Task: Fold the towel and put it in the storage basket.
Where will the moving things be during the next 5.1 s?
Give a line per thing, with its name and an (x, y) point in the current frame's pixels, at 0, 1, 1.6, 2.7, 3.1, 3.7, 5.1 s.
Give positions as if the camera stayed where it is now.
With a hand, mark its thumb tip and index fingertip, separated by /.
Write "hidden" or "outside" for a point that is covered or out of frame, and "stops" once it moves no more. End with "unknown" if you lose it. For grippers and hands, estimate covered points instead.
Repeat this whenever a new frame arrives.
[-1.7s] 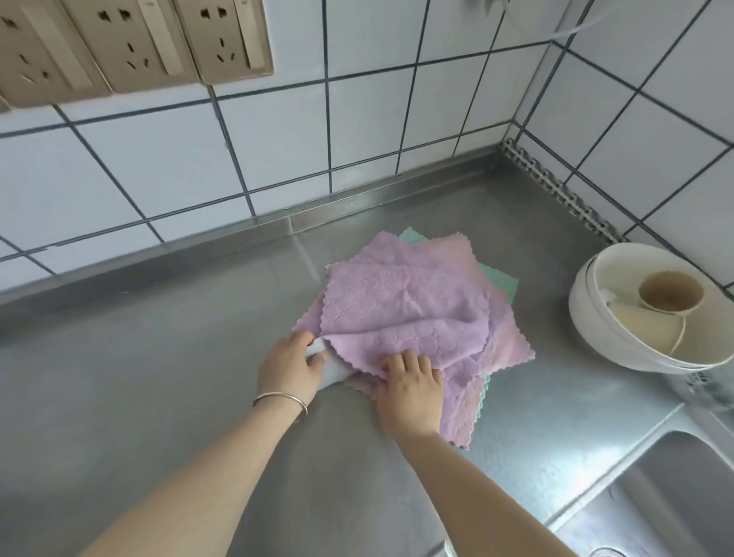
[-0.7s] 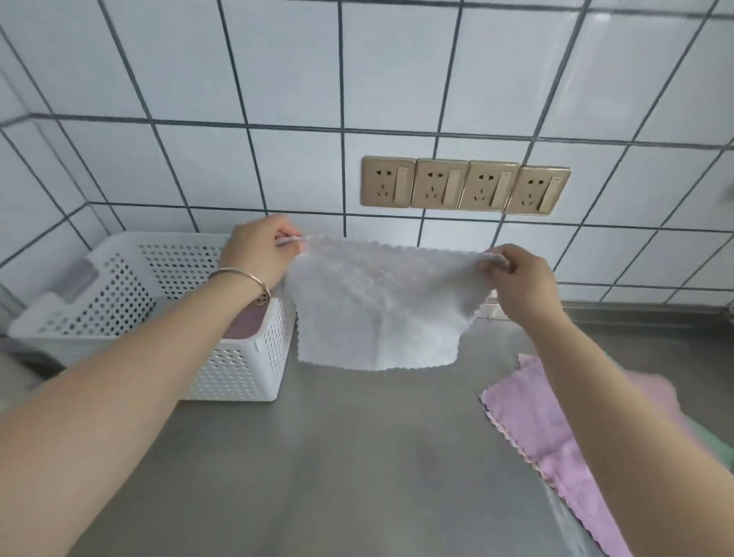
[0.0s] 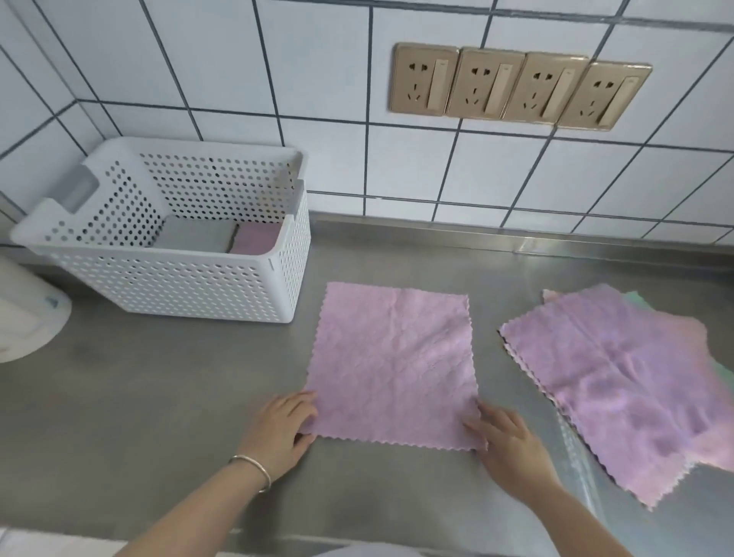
purple and grey towel: (393, 363) (389, 355) (391, 400) (392, 390) (391, 388) (393, 389) (347, 379)
left hand: (311, 443)/(313, 425) (306, 385)/(311, 398) (311, 413)/(296, 426) (323, 347)/(316, 359) (320, 346)/(304, 345) (407, 417)/(408, 371) (314, 366)/(318, 351)
right hand: (482, 468)/(462, 432) (472, 415)/(465, 415) (478, 419)/(483, 434) (472, 363)/(471, 371) (472, 367)/(486, 365) (464, 397)/(468, 400) (365, 425)/(357, 384)

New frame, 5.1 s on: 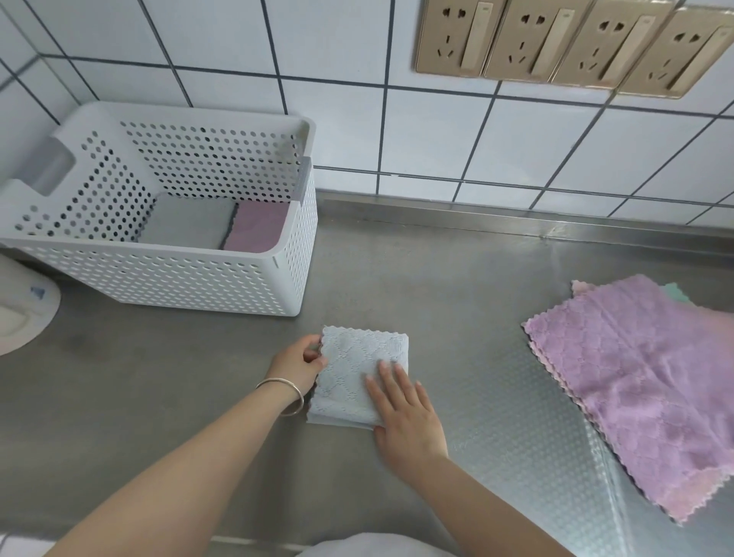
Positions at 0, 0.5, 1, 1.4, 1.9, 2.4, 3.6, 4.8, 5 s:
purple and grey towel: (360, 376) (356, 379) (363, 381) (360, 379) (373, 383) (151, 156) (187, 223) hidden hidden
left hand: (324, 361)/(329, 344) (316, 360)/(309, 335) (362, 390)/(355, 360) (317, 372)/(298, 371) (339, 362)/(327, 380) (58, 131)/(77, 166) (158, 208)/(170, 189) (452, 351)/(459, 335) (540, 401)/(539, 401)
right hand: (380, 427)/(370, 381) (360, 422)/(364, 386) (370, 379)/(381, 354) (402, 382)/(410, 370) (401, 387)/(400, 392) (236, 160)/(228, 181) (208, 218)/(222, 200) (466, 356)/(469, 367) (588, 437)/(584, 436)

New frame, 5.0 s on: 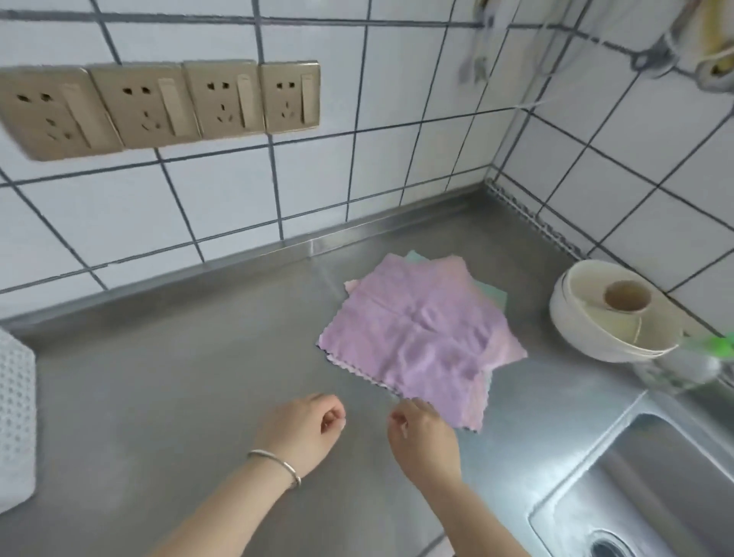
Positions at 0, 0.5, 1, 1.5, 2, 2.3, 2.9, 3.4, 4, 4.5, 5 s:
purple and grey towel: (415, 331) (404, 332) (418, 315) (422, 306) (315, 293) (212, 280) (225, 399) (242, 428) (231, 418) (267, 506) (259, 481)
left hand: (342, 413)/(344, 412) (402, 398)/(408, 392) (427, 368)/(430, 369) (269, 300)/(290, 315) (202, 311)/(204, 326) outside outside/(128, 541) outside outside outside (96, 526)/(95, 552)
right hand: (393, 416)/(394, 415) (445, 409)/(446, 419) (463, 343)/(461, 350) (454, 240)/(447, 245) (276, 189)/(266, 205) (196, 132)/(203, 153) (321, 427)/(307, 428) (342, 489)/(334, 489) (326, 440)/(314, 442) (349, 493)/(359, 501) (313, 420)/(319, 431)

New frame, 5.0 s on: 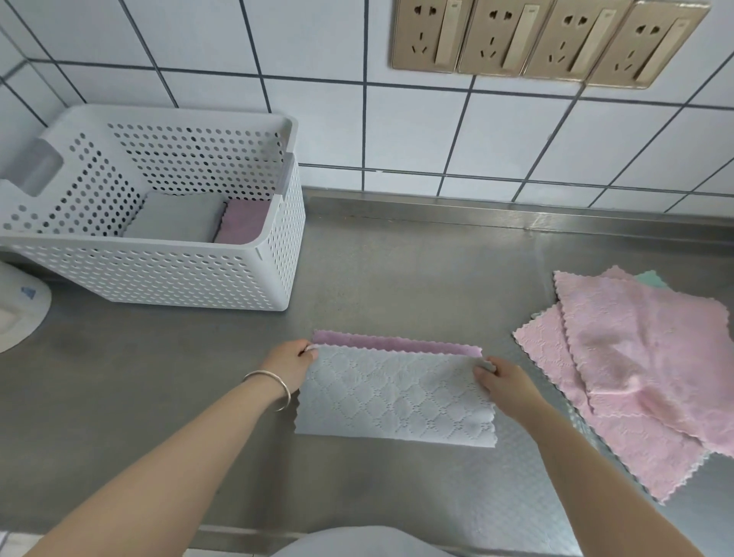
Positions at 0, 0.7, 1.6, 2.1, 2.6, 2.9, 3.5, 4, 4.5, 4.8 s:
purple and grey towel: (396, 390) (395, 380) (393, 381) (393, 379) (370, 359) (358, 365) (342, 371) (345, 373) (354, 375) (353, 375)
left hand: (311, 349)/(309, 365) (317, 328)/(309, 344) (418, 403)/(414, 352) (417, 406)/(414, 351) (413, 345)/(418, 359) (342, 339)/(343, 356) (314, 359)/(317, 360) (317, 368)/(311, 354) (340, 368)/(338, 333) (347, 381)/(342, 341)
right hand: (480, 373)/(485, 384) (471, 349)/(469, 353) (476, 377)/(484, 377) (479, 397)/(485, 406) (405, 392)/(403, 376) (360, 429)/(353, 374) (377, 415)/(372, 372) (379, 419)/(374, 375) (370, 386)/(376, 362) (369, 384)/(383, 355)

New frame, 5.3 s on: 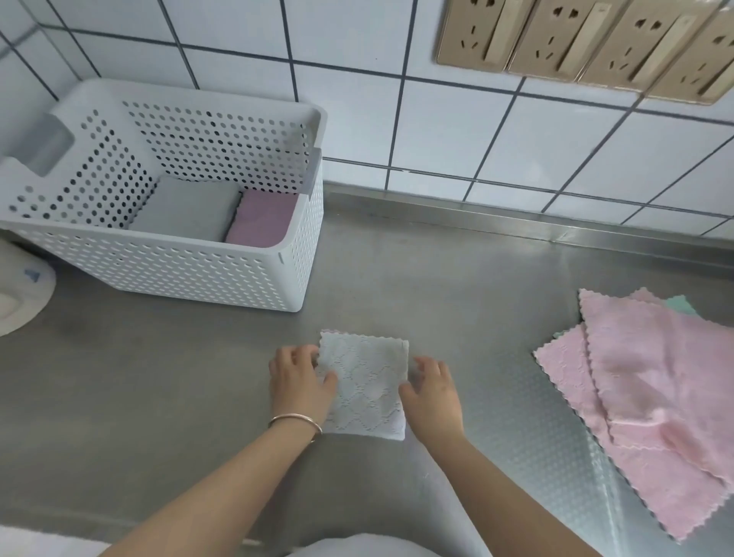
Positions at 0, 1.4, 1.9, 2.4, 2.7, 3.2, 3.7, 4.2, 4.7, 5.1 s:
purple and grey towel: (364, 385) (197, 181) (218, 163) (264, 219) (265, 220) (273, 229) (253, 218) stops
left hand: (328, 369)/(316, 355) (80, 137)/(112, 170) (188, 144)/(174, 158) (242, 212)/(227, 207) (243, 197)/(241, 188) (253, 254)/(268, 206) (249, 192)/(252, 197) (348, 218)/(374, 211) (587, 412)/(588, 400) (612, 428)/(613, 424)
right hand: (407, 379)/(415, 353) (278, 200)/(258, 212) (277, 169)/(273, 161) (305, 209)/(309, 203) (298, 211)/(303, 209) (298, 229)/(305, 206) (259, 181)/(261, 185) (369, 222)/(364, 224) (594, 419)/(594, 410) (616, 477)/(627, 456)

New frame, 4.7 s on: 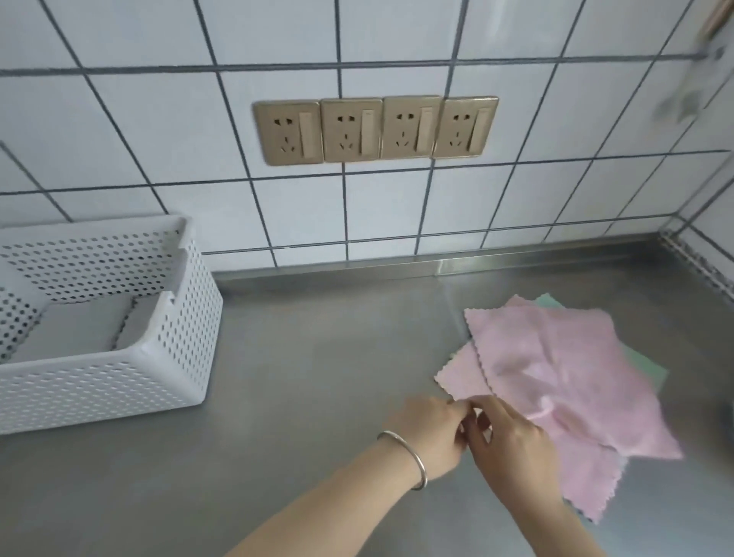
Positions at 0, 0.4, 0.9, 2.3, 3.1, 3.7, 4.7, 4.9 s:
pink and green towel: (564, 373) (564, 373) (548, 377) (346, 303) (335, 409) (340, 426) stops
left hand: (461, 419)/(465, 407) (507, 429)/(511, 425) (532, 478)/(532, 454) (233, 214)/(237, 216) (244, 489)/(247, 510) (249, 395)/(252, 393) (281, 397)/(284, 397) (291, 477)/(293, 472)
right hand: (471, 424)/(470, 416) (532, 477)/(531, 453) (559, 443)/(543, 435) (432, 240)/(426, 243) (413, 511)/(396, 493) (397, 385)/(397, 382) (381, 402)/(375, 388) (391, 466)/(385, 457)

